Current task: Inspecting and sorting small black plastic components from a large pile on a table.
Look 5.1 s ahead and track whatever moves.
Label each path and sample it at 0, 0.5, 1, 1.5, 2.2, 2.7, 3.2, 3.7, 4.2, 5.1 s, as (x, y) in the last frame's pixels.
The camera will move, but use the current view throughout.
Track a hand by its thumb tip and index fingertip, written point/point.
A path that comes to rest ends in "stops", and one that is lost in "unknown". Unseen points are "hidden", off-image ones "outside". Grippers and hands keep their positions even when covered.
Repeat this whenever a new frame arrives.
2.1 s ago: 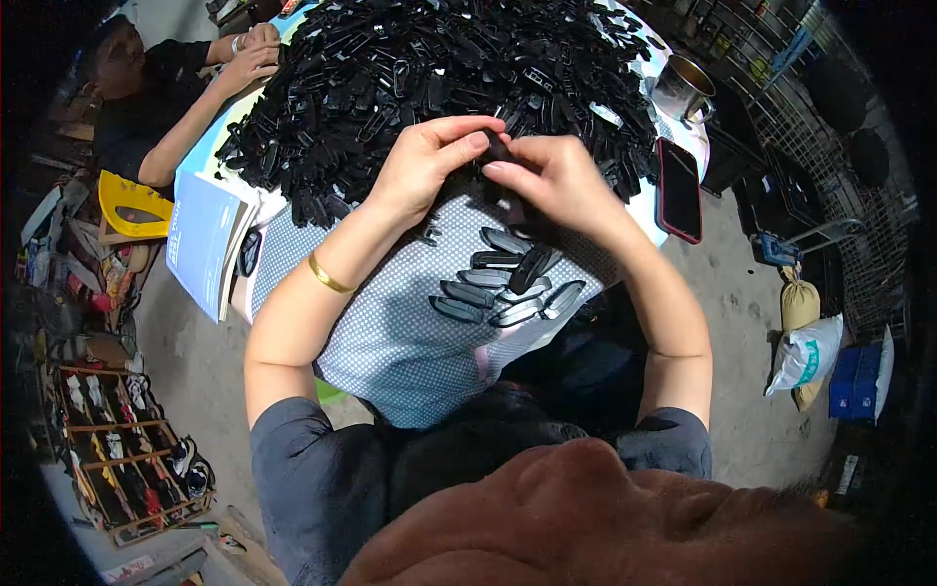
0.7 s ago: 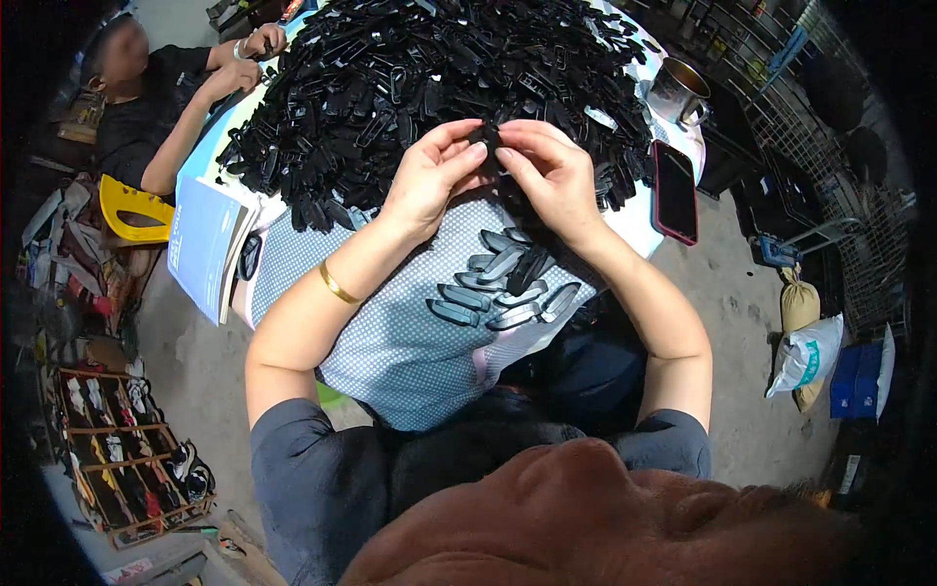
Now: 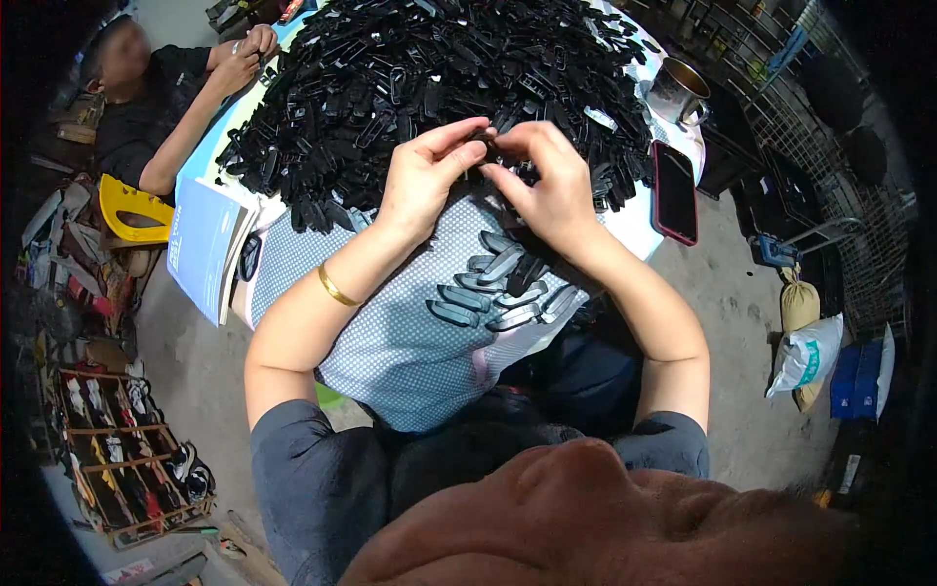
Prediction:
black plastic clip: (488, 145) (490, 155) (486, 234) stops
black plastic clip: hidden hidden (511, 197) (481, 155) (486, 148) (490, 145) (490, 173) (541, 230) stops
black plastic clip: hidden hidden hidden hidden hidden hidden hidden (519, 208) (507, 189) (485, 138)
left hand: (478, 146)/(482, 122) (480, 148)/(495, 136) (502, 206)/(511, 188) (491, 175)/(489, 149) (475, 156)/(480, 133) (468, 139)/(486, 123) (483, 163)/(494, 150) (514, 209)/(526, 195) (509, 209)/(506, 183) (467, 134)/(478, 118)
right hand: (492, 166)/(503, 137) (485, 185)/(500, 170) (538, 71)/(534, 49) (517, 136)/(509, 120) (504, 151)/(492, 147) (481, 172)/(489, 148) (503, 188)/(505, 168) (552, 81)/(547, 68) (511, 53)/(519, 40) (496, 155)/(505, 134)

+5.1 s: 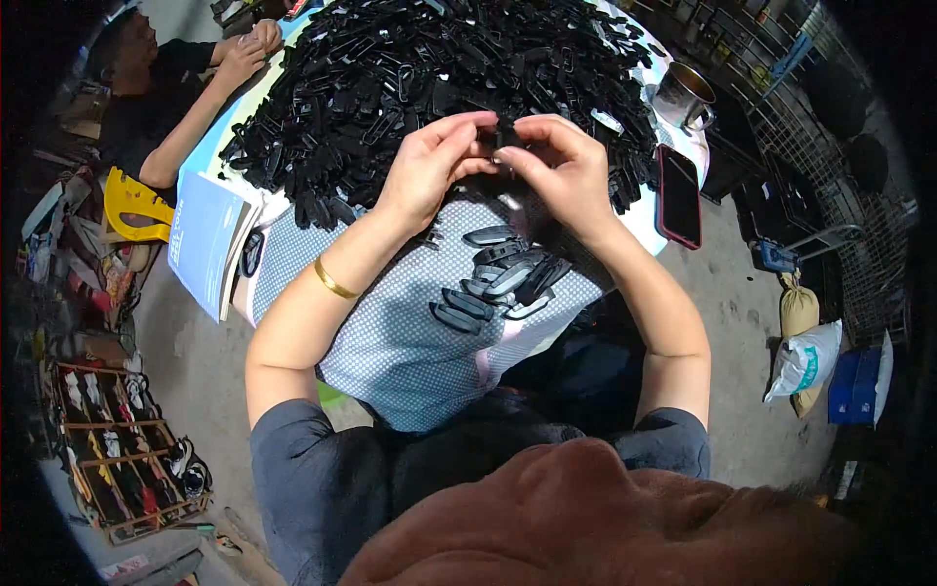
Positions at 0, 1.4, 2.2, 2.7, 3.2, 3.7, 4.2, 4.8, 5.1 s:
black plastic clip: hidden hidden hidden hidden hidden hidden (487, 204) (477, 181) (476, 182)
bunch of black plastic clips: (518, 277) (518, 277) (518, 277) (509, 288) (527, 318) hidden hidden hidden hidden
left hand: (476, 133)/(486, 117) (485, 151)/(489, 126) (478, 141)/(496, 128) (410, 256)/(427, 199) (459, 224)/(473, 180) (470, 217)/(473, 195) (483, 233)/(497, 208) (469, 194)/(477, 166) (469, 193)/(479, 165)
right hand: (504, 155)/(514, 134) (502, 161)/(507, 132) (487, 178)/(495, 157) (500, 259)/(470, 237) (535, 301)/(512, 281) (497, 119)/(494, 104) (525, 149)/(525, 108) (495, 202)/(496, 172) (488, 205)/(493, 175)

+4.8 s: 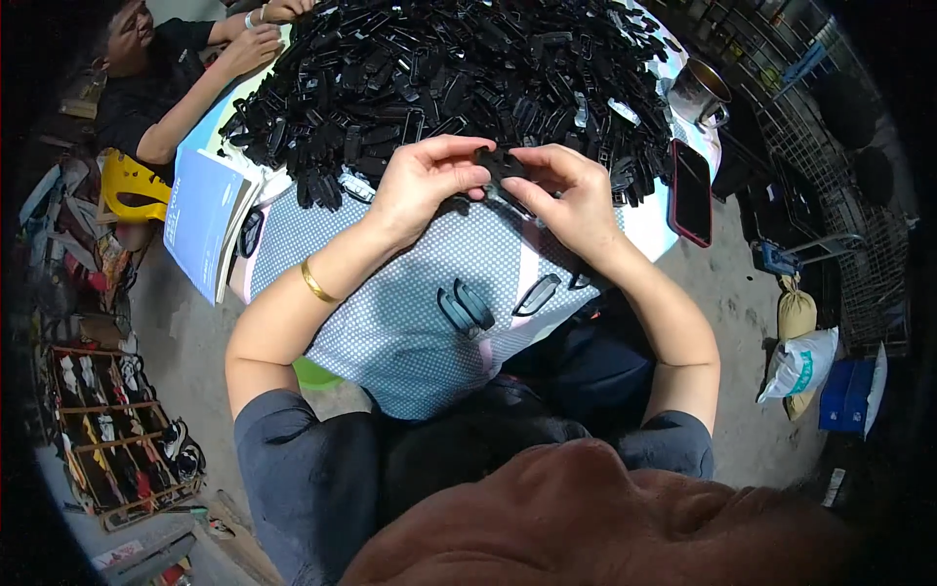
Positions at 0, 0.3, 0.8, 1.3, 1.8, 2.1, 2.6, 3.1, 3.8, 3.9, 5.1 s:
black plastic clip: (493, 164) (493, 164) (492, 174) (486, 243) (504, 271) stops
black plastic clip: hidden hidden hidden hidden (518, 197) (499, 157) (517, 156) (514, 162) (514, 218) (517, 229) (513, 252)
left hand: (482, 177)/(491, 148) (482, 176)/(493, 148) (478, 168)/(499, 150) (500, 231)/(512, 205) (509, 209)/(516, 182) (497, 162)/(512, 150) (496, 168)/(509, 146) (495, 161)/(508, 136) (516, 236)/(525, 204) (516, 234)/(525, 203) (489, 162)/(489, 137)
right hand: (508, 187)/(510, 156) (501, 190)/(508, 159) (486, 205)/(498, 183) (560, 190)/(570, 179) (561, 186)/(559, 144) (538, 182)/(537, 144) (522, 178)/(527, 144) (504, 184)/(522, 160) (535, 109)/(535, 94) (528, 92)/(531, 74) (527, 134)/(527, 103)

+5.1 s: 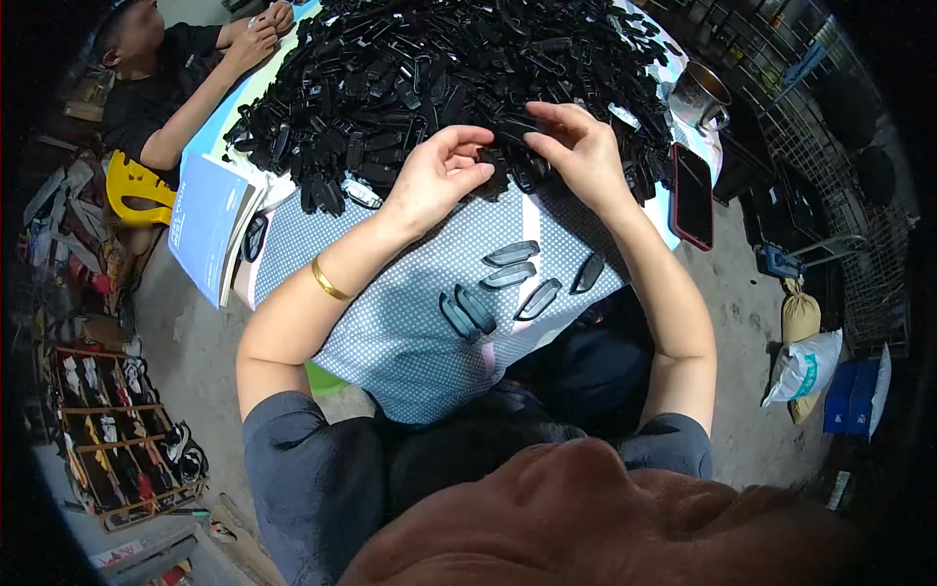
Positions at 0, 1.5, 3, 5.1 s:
black plastic clip: (488, 155) (508, 242) (498, 257) (498, 257)
black plastic clip: hidden hidden (501, 150) (483, 250)
left hand: (490, 168)/(490, 144) (512, 251)/(514, 228) (488, 155)/(502, 129) (480, 142)/(497, 132)
right hand: (528, 141)/(528, 110) (571, 124)/(560, 104) (512, 170)/(514, 136) (531, 147)/(517, 128)

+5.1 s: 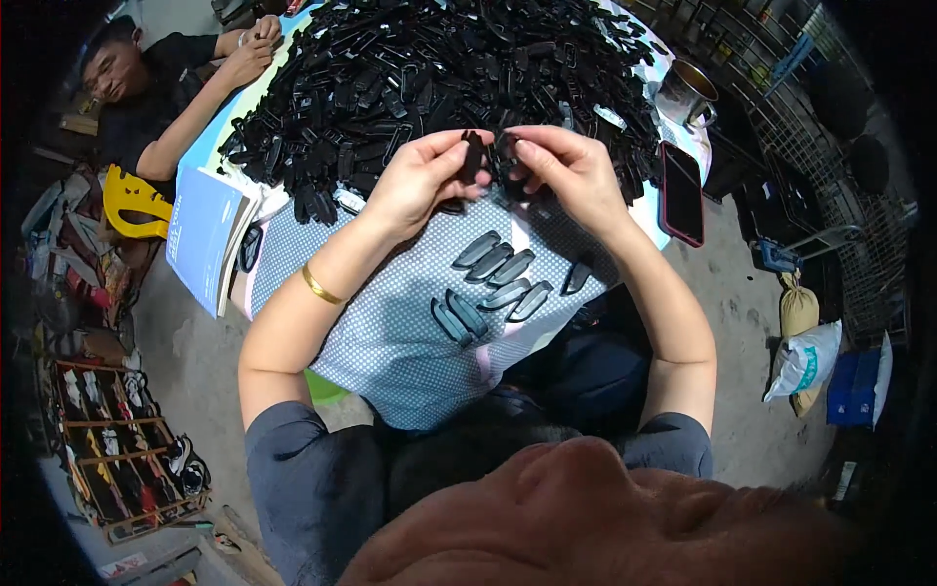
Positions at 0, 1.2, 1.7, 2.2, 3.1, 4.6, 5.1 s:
black plastic clip: (471, 155) (482, 146) (485, 169) (482, 154) (520, 238) stops
left hand: (469, 149)/(485, 138) (476, 160)/(483, 131) (473, 169)/(489, 150) (464, 156)/(480, 135) (485, 175)/(488, 144) (478, 168)/(481, 147) (460, 144)/(474, 129)
right hand: (518, 152)/(504, 134) (493, 156)/(497, 144) (476, 197)/(479, 185) (477, 178)/(474, 158) (501, 121)/(504, 97) (495, 152)/(487, 134) (477, 168)/(487, 142)

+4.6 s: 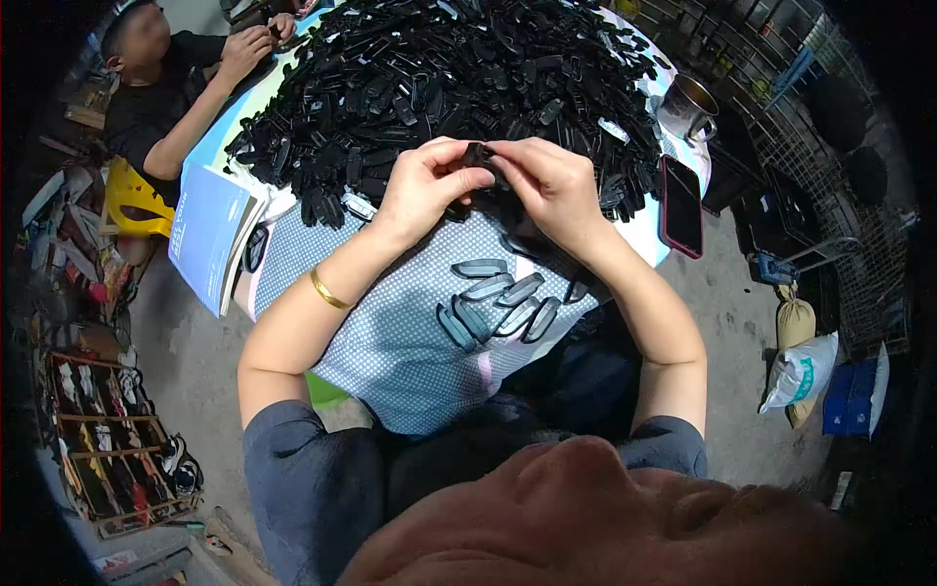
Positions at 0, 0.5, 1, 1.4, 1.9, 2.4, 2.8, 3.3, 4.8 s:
black plastic clip: (479, 155) (485, 158) (490, 178) (474, 249) stops
black plastic clip: hidden hidden hidden hidden (542, 143) (504, 170) (518, 159) (500, 171) (511, 266)
left hand: (485, 176)/(488, 156) (467, 153)/(481, 138) (490, 189)/(496, 167) (503, 236)/(490, 215) (506, 224)/(524, 207) (489, 178)/(495, 151) (494, 184)/(501, 156) (483, 178)/(490, 150) (462, 218)/(464, 199)
right hand: (502, 162)/(495, 144) (484, 177)/(494, 152) (499, 188)/(500, 185) (480, 213)/(465, 186) (535, 153)/(530, 122) (506, 196)/(515, 148) (530, 154)/(525, 134) (509, 164)/(506, 165) (531, 274)/(525, 249)

